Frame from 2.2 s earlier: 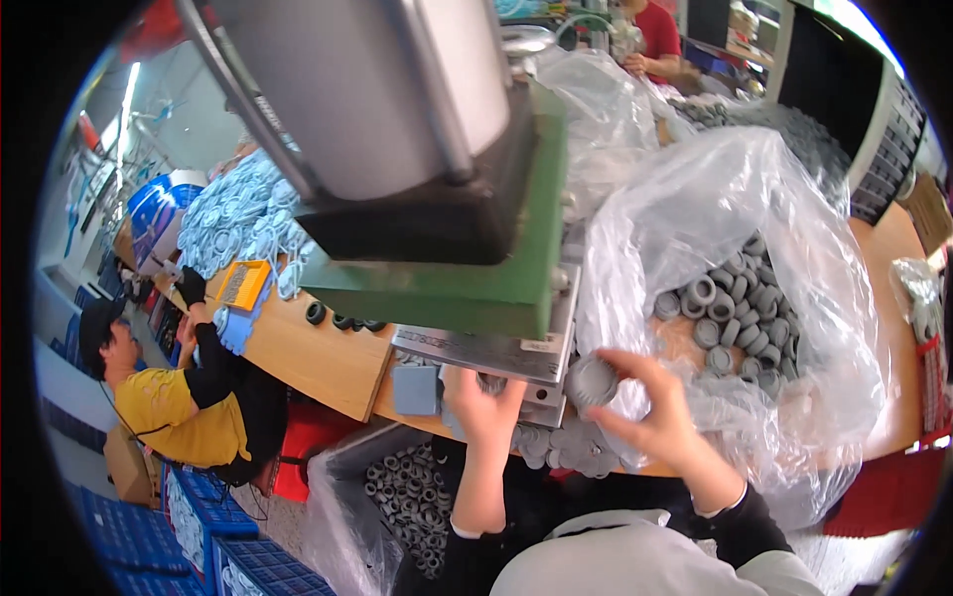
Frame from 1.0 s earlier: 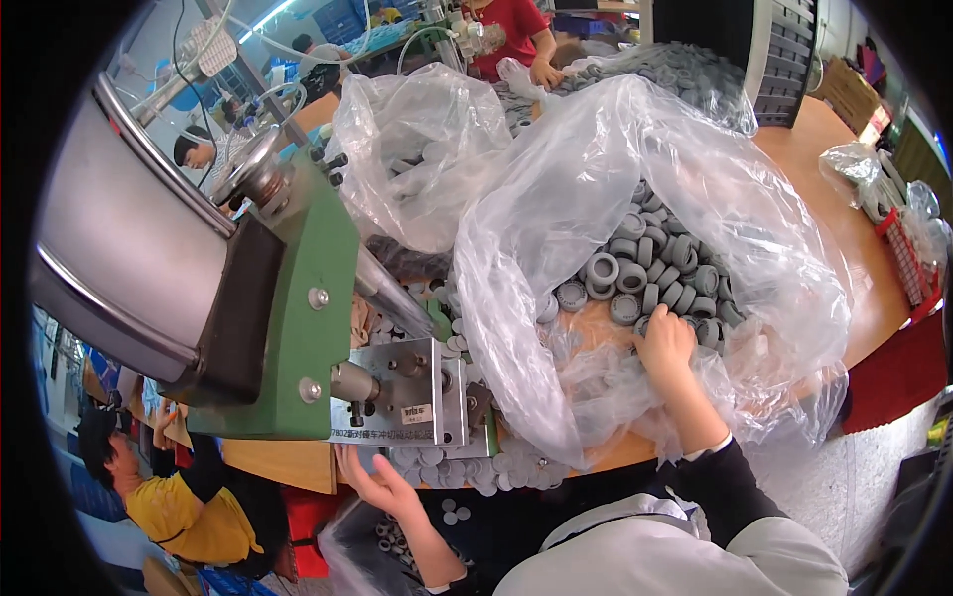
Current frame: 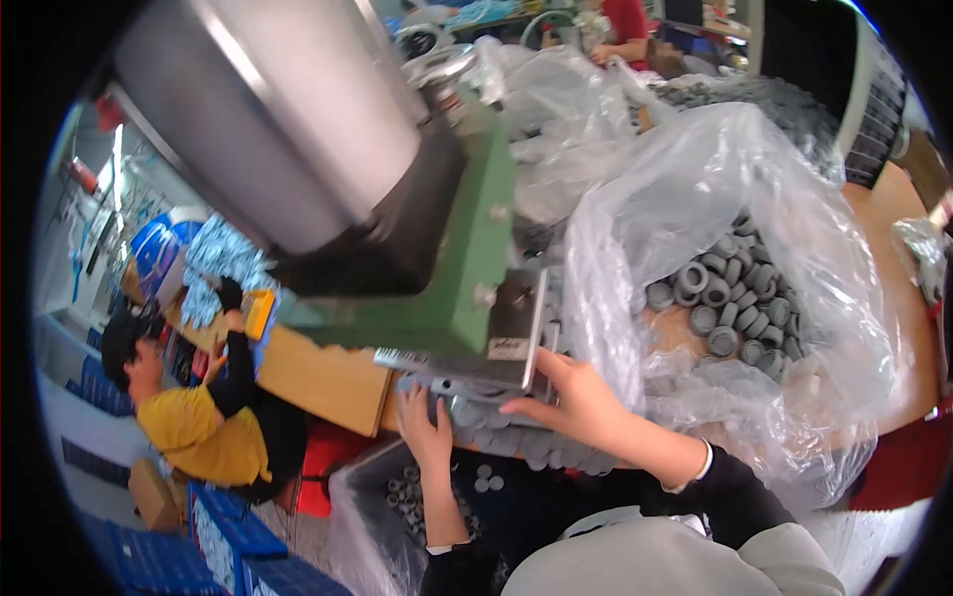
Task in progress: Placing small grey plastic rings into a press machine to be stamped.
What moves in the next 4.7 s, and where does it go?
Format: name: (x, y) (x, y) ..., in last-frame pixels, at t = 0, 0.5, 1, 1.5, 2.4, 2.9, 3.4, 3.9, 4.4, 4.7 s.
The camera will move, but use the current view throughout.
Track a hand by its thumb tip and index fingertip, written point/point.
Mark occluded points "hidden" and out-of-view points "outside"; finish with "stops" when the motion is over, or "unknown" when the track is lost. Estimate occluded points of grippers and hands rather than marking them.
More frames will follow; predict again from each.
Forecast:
grey plastic ring: (528, 386) (499, 391) (474, 394) hidden hidden hidden hidden hidden hidden hidden
grey plastic ring: (692, 277) (687, 286) (524, 394) (506, 394) (480, 393) hidden hidden hidden hidden hidden
grey plastic ring: hidden hidden hidden hidden (652, 340) (512, 397) (471, 422) (439, 441) (414, 454) hidden
left hand: (440, 405)/(422, 389) (454, 408)/(422, 388) (502, 379)/(464, 366) (434, 400)/(424, 387) (506, 372)/(469, 356) (411, 443)/(379, 435) (433, 399)/(419, 384) (495, 384)/(455, 358) (433, 439)/(389, 437) (429, 417)/(406, 404)
right hand: (511, 401)/(516, 367) (674, 304)/(691, 267) (525, 421)/(531, 366) (534, 413)/(539, 344) (642, 374)/(660, 310) (498, 414)/(513, 360) (533, 413)/(544, 352) (694, 299)/(719, 271) (510, 410)/(510, 360) (488, 404)/(489, 353)

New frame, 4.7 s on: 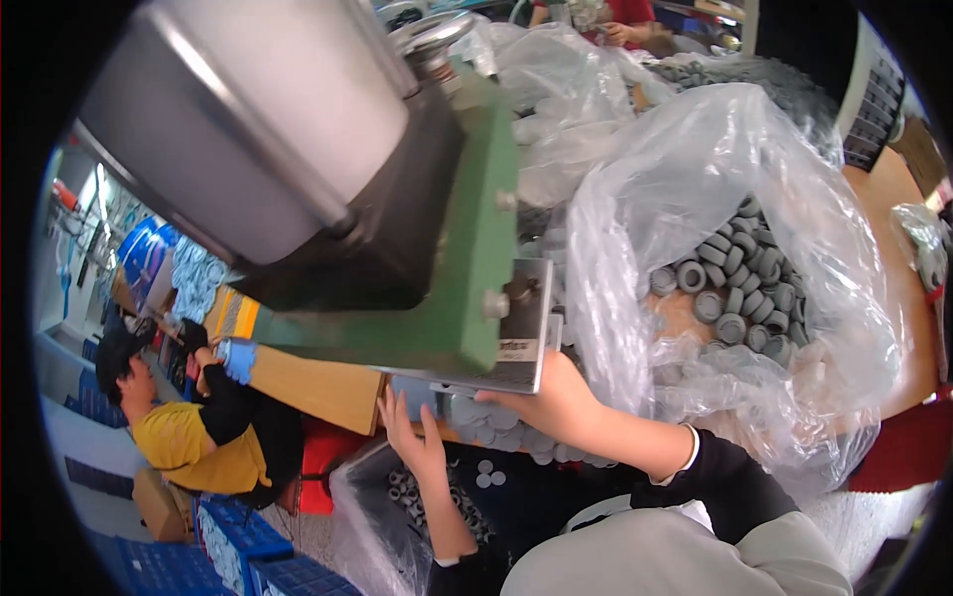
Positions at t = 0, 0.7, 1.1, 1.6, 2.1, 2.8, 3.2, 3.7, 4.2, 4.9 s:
grey plastic ring: hidden hidden (448, 400) (415, 404) (418, 463) hidden hidden hidden hidden hidden
grey plastic ring: hidden (722, 315) (633, 354) hidden hidden (491, 379) (487, 378) (482, 374) (406, 463) hidden
grey plastic ring: hidden hidden hidden hidden hidden (601, 389) (657, 363) (660, 371) (490, 387) hidden
left hand: (424, 414)/(400, 401) (486, 409)/(428, 380) (495, 369)/(460, 359) (433, 398)/(414, 377) (422, 447)/(404, 417) (425, 393)/(418, 375) (434, 390)/(420, 371) (515, 364)/(487, 345) (423, 443)/(389, 443) (424, 387)/(421, 375)
right hand: (485, 404)/(483, 350) (718, 330)/(738, 295) (619, 393)/(628, 331) (491, 399)/(488, 364) (553, 472)/(531, 427) (607, 423)/(611, 399) (662, 397)/(664, 364) (660, 403)/(665, 342) (503, 407)/(501, 359) (686, 316)/(705, 299)

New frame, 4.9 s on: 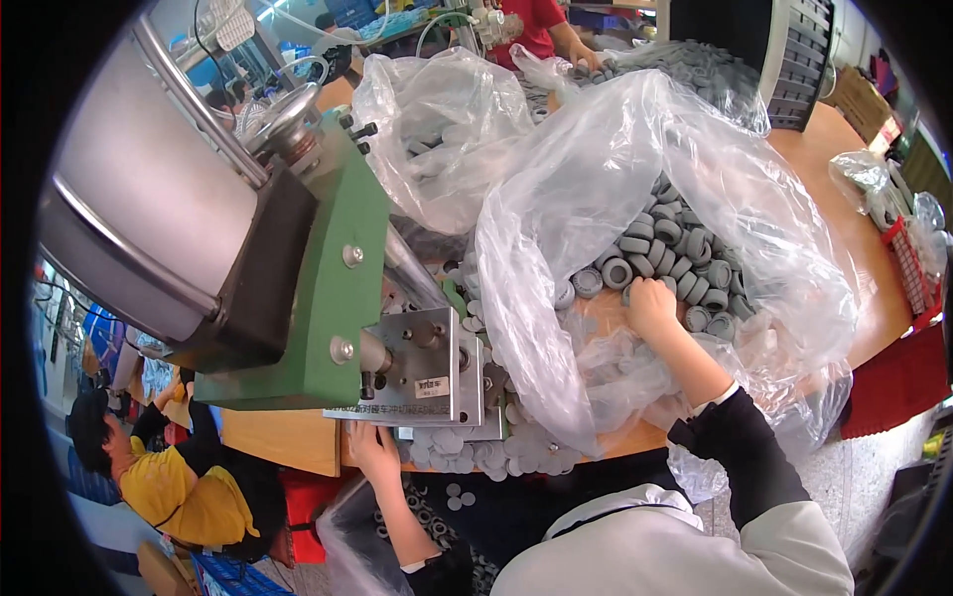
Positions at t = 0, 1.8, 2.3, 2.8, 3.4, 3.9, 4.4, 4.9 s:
grey plastic ring: (631, 294) (423, 406) (416, 415) (409, 424) (402, 433) hidden hidden hidden
grey plastic ring: hidden hidden hidden (633, 248) (456, 414) (441, 411) (429, 408) (418, 406)
grey plastic ring: hidden hidden hidden hidden (655, 322) (655, 322) (670, 305) (460, 410)
left hand: (379, 423)/(374, 411) (390, 471)/(357, 479) (371, 436)/(358, 421) (375, 429)/(363, 417) (411, 417)/(381, 413) (371, 436)/(355, 423) (368, 436)/(351, 423) (432, 385)/(398, 378)
right hand: (623, 312)/(640, 291) (439, 424)/(433, 379) (507, 369)/(511, 334) (646, 284)/(640, 259) (477, 433)/(467, 380) (476, 401)/(475, 359) (661, 330)/(664, 306) (495, 428)/(485, 367)

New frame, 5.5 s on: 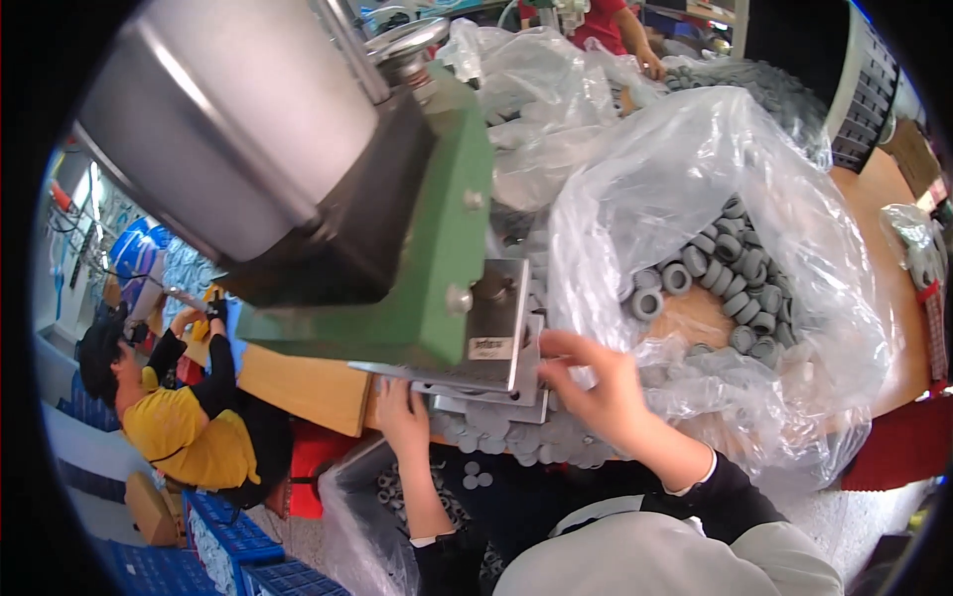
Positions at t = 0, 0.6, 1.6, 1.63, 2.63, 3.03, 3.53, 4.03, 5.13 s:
grey plastic ring: hidden hidden (673, 276) (680, 278) (481, 378) (460, 401) (437, 426) (419, 446) hidden
grey plastic ring: hidden hidden (648, 283) (648, 283) (648, 283) (648, 283) (663, 292) (507, 389) (452, 405)
left hand: (412, 394)/(402, 379) (488, 380)/(443, 358) (419, 397)/(406, 378) (421, 397)/(407, 378) (416, 460)/(373, 467) (414, 388)/(401, 374) (465, 401)/(406, 372) (442, 423)/(396, 419) (460, 385)/(422, 361)
right hand: (557, 362)/(561, 335) (666, 343)/(688, 291) (652, 318)/(654, 286) (675, 300)/(677, 269) (497, 400)/(505, 365) (533, 370)/(537, 348) (654, 303)/(666, 272) (517, 409)/(518, 361) (723, 267)/(738, 261)

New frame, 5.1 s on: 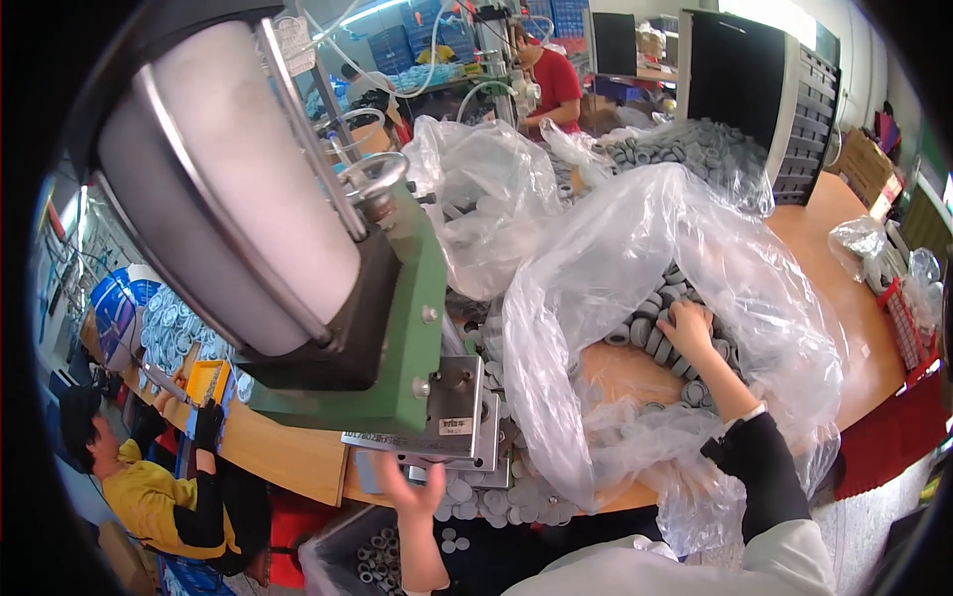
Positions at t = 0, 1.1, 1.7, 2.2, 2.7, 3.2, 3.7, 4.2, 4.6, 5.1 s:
grey plastic ring: (672, 316) hidden hidden (378, 519) hidden hidden hidden hidden hidden hidden
grey plastic ring: hidden hidden (628, 362) (441, 455) (433, 458) (425, 461) (418, 463) hidden hidden hidden
grey plastic ring: hidden hidden hidden hidden hidden (636, 355) (482, 447) hidden hidden hidden
left hand: (421, 457)/(386, 436) (384, 473)/(369, 463) (443, 424)/(417, 410) (393, 508)/(353, 509) (383, 466)/(380, 455) (438, 438)/(411, 420) (441, 448)/(404, 439) (388, 468)/(371, 452) (386, 459)/(384, 451) (384, 470)/(356, 452)
right hand: (660, 327)/(674, 318) (524, 431)/(531, 387) (620, 383)/(633, 345) (453, 472)/(454, 431) (553, 404)/(560, 367) (640, 370)/(637, 352) (486, 477)/(477, 431) (427, 455)/(425, 432) (462, 477)/(468, 411) (619, 352)/(621, 325)

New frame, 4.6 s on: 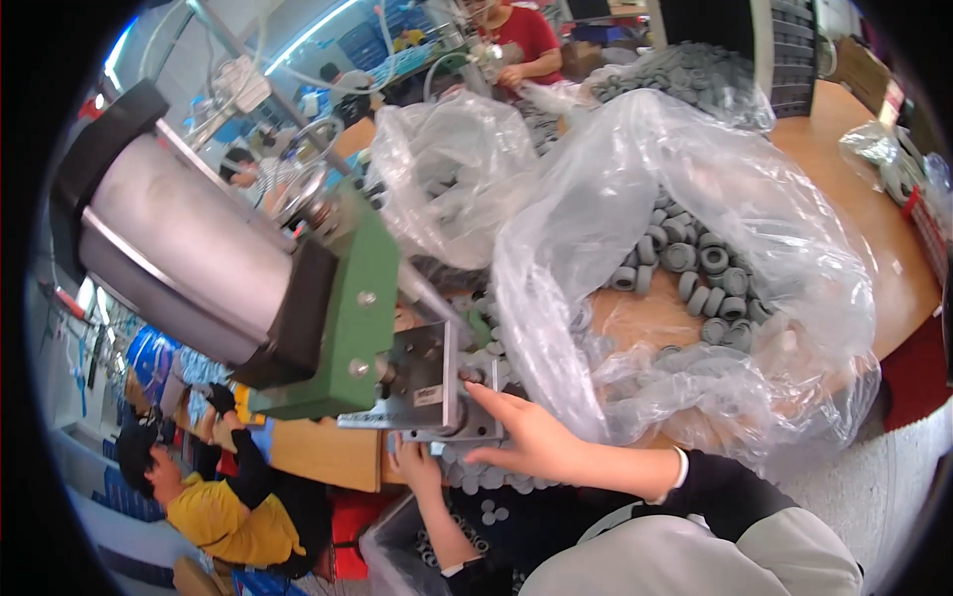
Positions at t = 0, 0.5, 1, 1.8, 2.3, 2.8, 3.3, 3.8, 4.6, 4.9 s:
grey plastic ring: hidden (641, 250) (550, 394) hidden hidden (433, 535) hidden hidden hidden hidden
grey plastic ring: hidden hidden (581, 307) (617, 292) (635, 313) (453, 420) hidden hidden (415, 497) hidden
grey plastic ring: hidden hidden hidden hidden hidden hidden hidden (745, 327) (462, 431) hidden
left hand: (422, 442)/(419, 435) (410, 454)/(384, 441) (455, 419)/(419, 418) (425, 447)/(418, 434) (475, 384)/(442, 379) (446, 527)/(408, 549) (424, 445)/(409, 434) (413, 451)/(394, 441) (438, 482)/(384, 489) (414, 456)/(382, 447)
right hand: (474, 452)/(470, 385) (635, 297)/(632, 268) (563, 422)/(551, 374) (606, 320)/(611, 278) (628, 339)/(622, 300) (467, 435)/(464, 412) (587, 376)/(581, 339) (737, 342)/(748, 314) (468, 446)/(457, 399) (460, 434)/(448, 400)

